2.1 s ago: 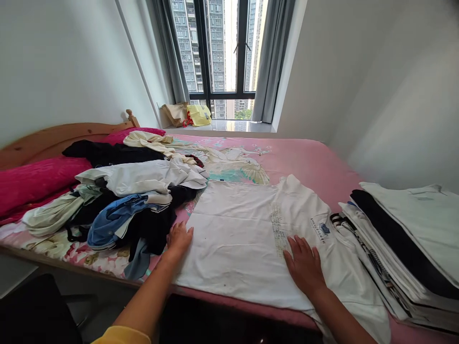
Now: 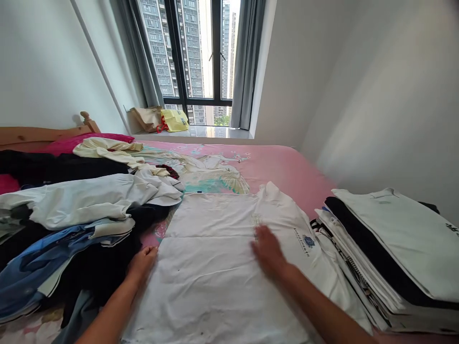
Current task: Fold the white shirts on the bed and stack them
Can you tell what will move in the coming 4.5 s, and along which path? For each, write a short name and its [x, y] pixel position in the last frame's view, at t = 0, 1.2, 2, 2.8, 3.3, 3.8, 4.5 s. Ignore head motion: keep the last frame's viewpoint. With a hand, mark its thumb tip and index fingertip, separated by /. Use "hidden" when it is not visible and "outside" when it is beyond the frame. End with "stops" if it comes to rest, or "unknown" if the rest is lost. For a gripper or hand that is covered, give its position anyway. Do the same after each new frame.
white T-shirt with blue logo: [233, 263] [234, 239] [235, 241] [238, 265] [247, 264] stops
left hand: [158, 247]/[159, 251] [160, 249]/[159, 250] [158, 250]/[155, 252] [156, 251]/[157, 251] [219, 231]/[221, 221] outside/[292, 311] [166, 312]/[162, 280]
right hand: [256, 244]/[259, 230] [252, 210]/[254, 202] [275, 206]/[286, 202] [254, 294]/[250, 266] unknown

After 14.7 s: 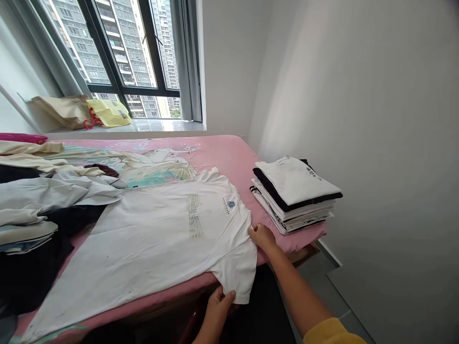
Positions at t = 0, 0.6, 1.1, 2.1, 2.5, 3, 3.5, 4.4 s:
white T-shirt with blue logo: [172, 239] [179, 234] [182, 232] [182, 233] [180, 235] [178, 237] [163, 246] [166, 235]
left hand: [237, 288]/[236, 289] [236, 289]/[235, 298] [235, 289]/[232, 300] [233, 289]/[230, 291] [238, 291]/[238, 301] [231, 285]/[226, 283] [216, 299]/[219, 308] [209, 257]/[219, 247]
right hand: [251, 229]/[254, 233] [248, 216]/[248, 218] [249, 217]/[247, 215] [250, 213]/[248, 218] [252, 212]/[249, 218] [252, 225]/[252, 231] [258, 236]/[260, 231] [252, 226]/[250, 219]

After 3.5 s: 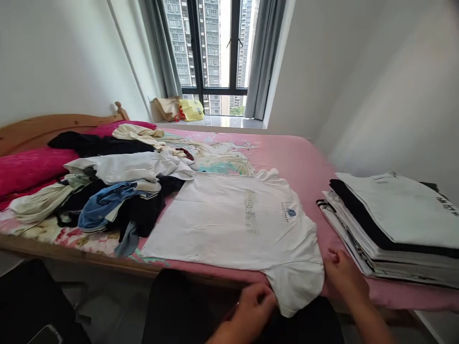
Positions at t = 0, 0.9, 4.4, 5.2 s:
white T-shirt with blue logo: [237, 225] [235, 221] [237, 225] [239, 211]
left hand: [274, 296]/[276, 306] [267, 252]/[278, 246] [158, 253]/[154, 258] [158, 228]/[156, 222]
right hand: [325, 253]/[327, 249] [320, 240]/[318, 232] [321, 300]/[315, 292] [331, 240]/[324, 241]

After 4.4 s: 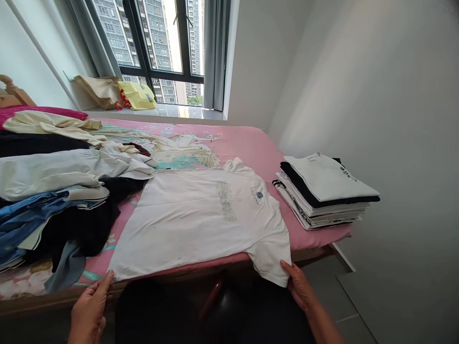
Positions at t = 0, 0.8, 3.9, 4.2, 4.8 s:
white T-shirt with blue logo: [208, 218] [208, 204] [213, 196] [211, 195] [216, 193]
left hand: [117, 272]/[112, 280] [112, 244]/[109, 237] [170, 206]/[162, 198] [237, 199]/[235, 192] [239, 191]/[237, 192]
right hand: [281, 260]/[277, 256] [284, 212]/[279, 214] [280, 212]/[275, 210] stops

